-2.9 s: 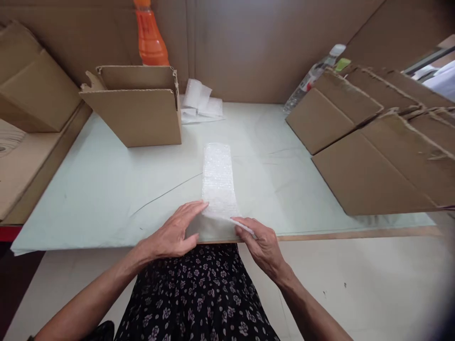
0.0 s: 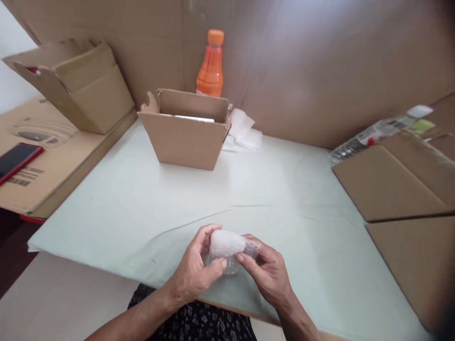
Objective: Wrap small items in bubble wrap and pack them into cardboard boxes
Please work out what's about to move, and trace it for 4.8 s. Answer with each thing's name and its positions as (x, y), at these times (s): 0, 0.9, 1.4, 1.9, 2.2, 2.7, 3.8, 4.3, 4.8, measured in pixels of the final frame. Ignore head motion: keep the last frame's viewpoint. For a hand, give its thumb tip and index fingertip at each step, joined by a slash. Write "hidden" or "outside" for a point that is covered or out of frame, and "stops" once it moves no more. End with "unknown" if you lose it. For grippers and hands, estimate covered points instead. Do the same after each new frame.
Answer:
open cardboard box holding a white carton: (186, 133) (189, 137) (194, 172) (194, 169) (194, 169) (193, 171) (330, 202) (371, 184) (373, 180)
bubble wrap strip: (229, 249) (259, 230) (261, 141) (243, 158) (237, 169) (235, 166) hidden hidden hidden
left hand: (226, 260)/(226, 236) (182, 135)/(197, 134) (173, 177)/(184, 173) (167, 176)/(182, 170) (166, 178)/(182, 172) (159, 193)/(159, 174) (272, 185)/(271, 178) (324, 195)/(321, 175) unknown
right hand: (236, 251)/(233, 247) (270, 227)/(274, 227) (272, 135)/(275, 126) (246, 153)/(239, 144) (238, 159)/(244, 166) (272, 166)/(271, 169) (326, 245)/(359, 225) (337, 221)/(380, 215) (340, 221)/(364, 212)

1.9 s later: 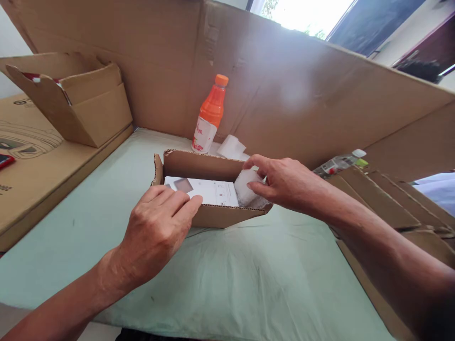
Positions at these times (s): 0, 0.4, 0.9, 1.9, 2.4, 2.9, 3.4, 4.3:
open cardboard box holding a white carton: (208, 196) (206, 196) (205, 198) (328, 228) (363, 214) (371, 211) (346, 198) (346, 198)
bubble wrap strip: (248, 187) (244, 196) (243, 194) hidden hidden hidden hidden hidden
left hand: (185, 206)/(202, 200) (184, 207)/(200, 201) (171, 221)/(171, 200) (264, 207)/(263, 201) (305, 217)/(300, 198) unknown
right hand: (251, 181)/(243, 172) (242, 186)/(249, 194) (278, 197)/(274, 199) (314, 264)/(334, 243) (315, 240)/(344, 233) (317, 239)/(333, 230) (309, 245)/(304, 237) (191, 242)/(184, 228)

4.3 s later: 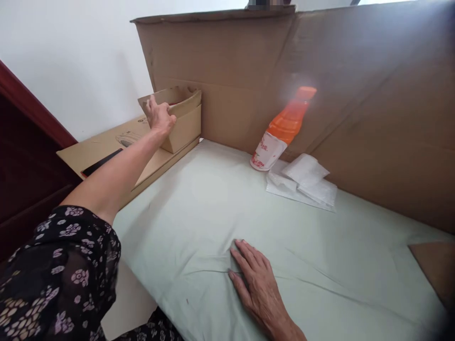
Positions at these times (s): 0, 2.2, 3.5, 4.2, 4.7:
open cardboard box holding a snack packet: (176, 118) (230, 192) (269, 175) stops
bubble wrap strip: (306, 171) (328, 288) (304, 302) (269, 290) (268, 283)
left hand: (177, 117)/(170, 108) (207, 215)/(201, 206) outside/(294, 338) (247, 334)/(254, 338) (236, 295)/(245, 269)
right hand: (233, 270)/(228, 250) outside/(341, 334) (329, 276)/(309, 254) (293, 238)/(289, 231) outside/(275, 336)

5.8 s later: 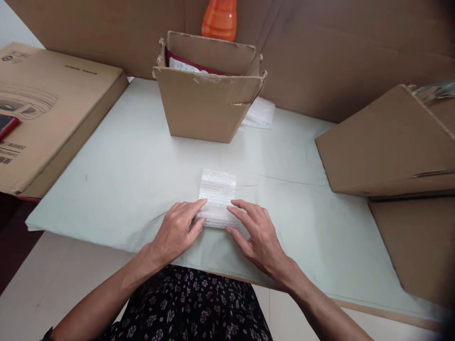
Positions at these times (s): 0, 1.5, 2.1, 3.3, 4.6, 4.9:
open cardboard box holding a snack packet: (208, 93) (208, 93) (217, 91) (200, 135) (391, 259) (405, 259)
bubble wrap strip: (217, 200) (221, 225) (263, 208) hidden (424, 259) hidden
left hand: (202, 215)/(208, 201) (211, 230)/(219, 213) (194, 93)/(205, 94) (164, 175)/(170, 156) (324, 255)/(330, 213) (365, 286)/(376, 240)
right hand: (229, 227)/(223, 213) (228, 218)/(229, 214) (270, 208)/(272, 207) unknown

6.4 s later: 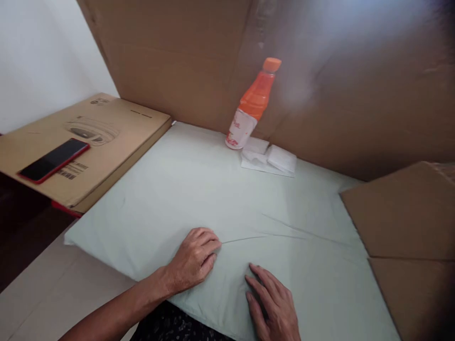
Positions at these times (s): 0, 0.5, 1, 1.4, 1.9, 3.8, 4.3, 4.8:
bubble wrap strip: hidden hidden hidden hidden outside (297, 126) hidden hidden
left hand: (213, 253)/(225, 249) (212, 257)/(217, 250) (213, 259)/(218, 253) (318, 307)/(332, 309) outside (306, 150)/(310, 125) (279, 168)/(272, 159) (332, 192)/(329, 180)
right hand: (253, 293)/(246, 278) outside outside outside unknown

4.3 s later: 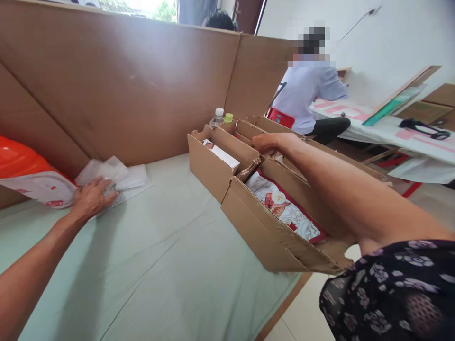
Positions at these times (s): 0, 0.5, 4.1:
left hand: (119, 190)/(113, 183) (139, 198)/(137, 185) (120, 192)/(99, 171)
right hand: (251, 156)/(253, 155) (250, 131)/(251, 134) (301, 138)/(304, 142)

